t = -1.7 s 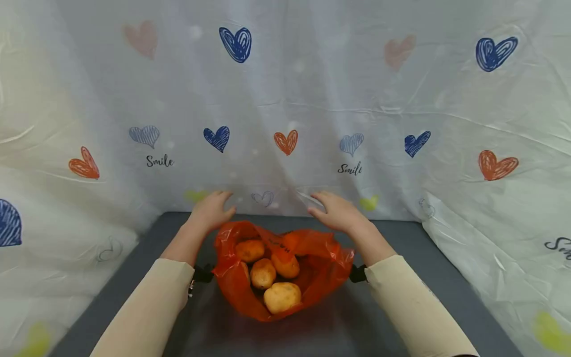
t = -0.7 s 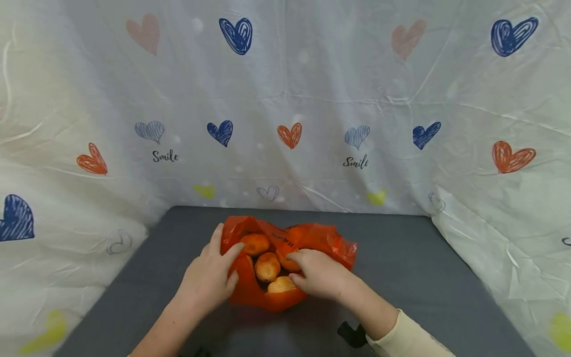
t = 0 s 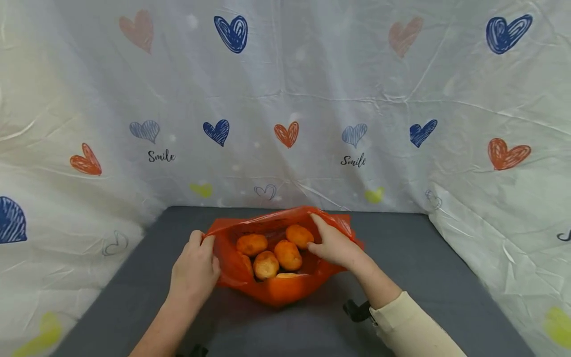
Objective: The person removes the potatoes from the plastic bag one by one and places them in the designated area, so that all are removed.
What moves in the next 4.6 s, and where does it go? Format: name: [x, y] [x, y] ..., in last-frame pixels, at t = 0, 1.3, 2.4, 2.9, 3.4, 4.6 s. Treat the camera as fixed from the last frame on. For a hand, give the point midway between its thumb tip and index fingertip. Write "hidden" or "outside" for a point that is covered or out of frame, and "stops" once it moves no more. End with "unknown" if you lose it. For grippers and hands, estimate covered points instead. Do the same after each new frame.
large yellow potato: [288, 284] [289, 287] [297, 255] [317, 236] [341, 222] [371, 229]
left hand: [211, 248] [219, 248] stops
right hand: [307, 229] [293, 287] [298, 257] [320, 236] [345, 222] [374, 231]

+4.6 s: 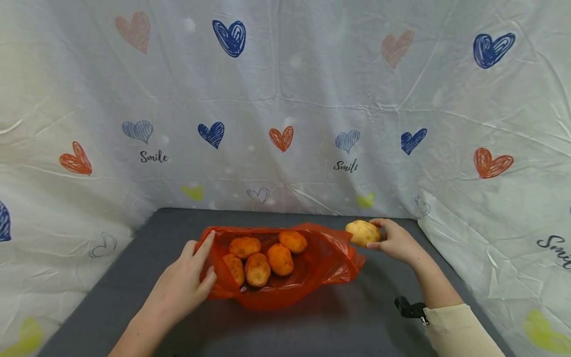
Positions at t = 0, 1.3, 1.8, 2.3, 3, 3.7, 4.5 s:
large yellow potato: [362, 233] [351, 248] stops
oval yellow potato: [280, 259] [280, 259] [280, 259] [280, 259] [280, 259] [279, 257] [280, 247]
left hand: [212, 250] [218, 251] [215, 251] [214, 253] [218, 252] stops
right hand: [365, 235] [352, 251] [340, 245] [340, 211] [284, 253] [278, 259] [284, 259]

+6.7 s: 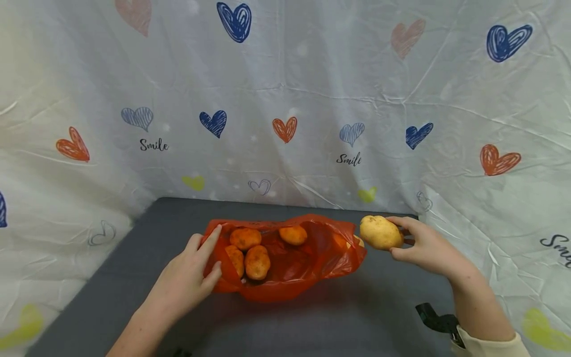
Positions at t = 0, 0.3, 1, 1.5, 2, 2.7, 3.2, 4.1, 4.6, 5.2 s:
oval yellow potato: [380, 232] [385, 235] [386, 244] [382, 247] [379, 247] stops
right hand: [384, 236] [388, 239] [394, 249] [389, 251] [387, 250] [387, 244] [366, 219] [289, 247] [263, 263] [248, 275]

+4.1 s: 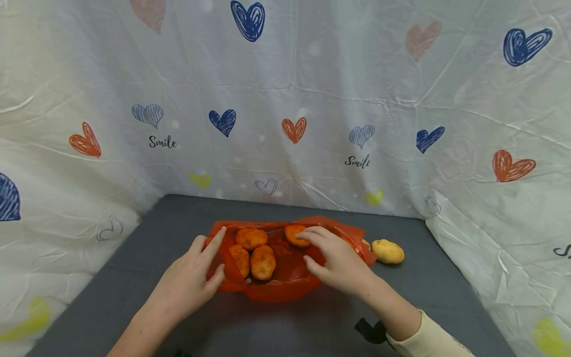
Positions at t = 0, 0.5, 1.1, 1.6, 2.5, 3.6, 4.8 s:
brown-speckled potato: [262, 262] [262, 262] [262, 262] [264, 262] [286, 253] [348, 233] [367, 255]
right hand: [297, 249] [270, 264] [254, 275] [257, 277] [283, 257] [351, 234] [368, 260]

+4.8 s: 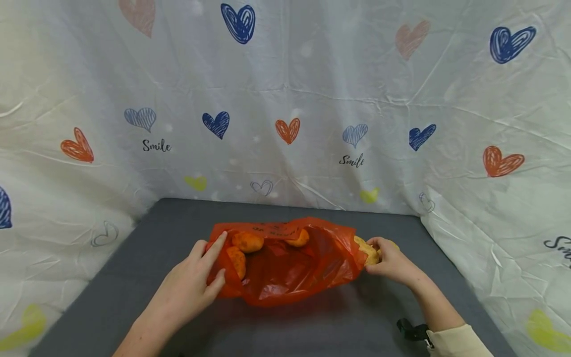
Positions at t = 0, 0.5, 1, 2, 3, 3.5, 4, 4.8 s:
brown-speckled potato: [362, 253] [356, 265] stops
right hand: [363, 258] [350, 267] [351, 269] [341, 227] [289, 258] [290, 262] [292, 240] unknown

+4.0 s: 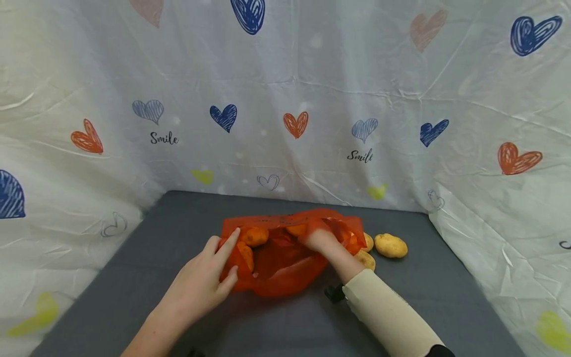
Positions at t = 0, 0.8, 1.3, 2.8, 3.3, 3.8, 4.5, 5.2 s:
smooth yellow potato: [300, 229] [299, 235] [299, 238] [346, 249] [377, 253] [403, 262] [401, 270] [394, 268]

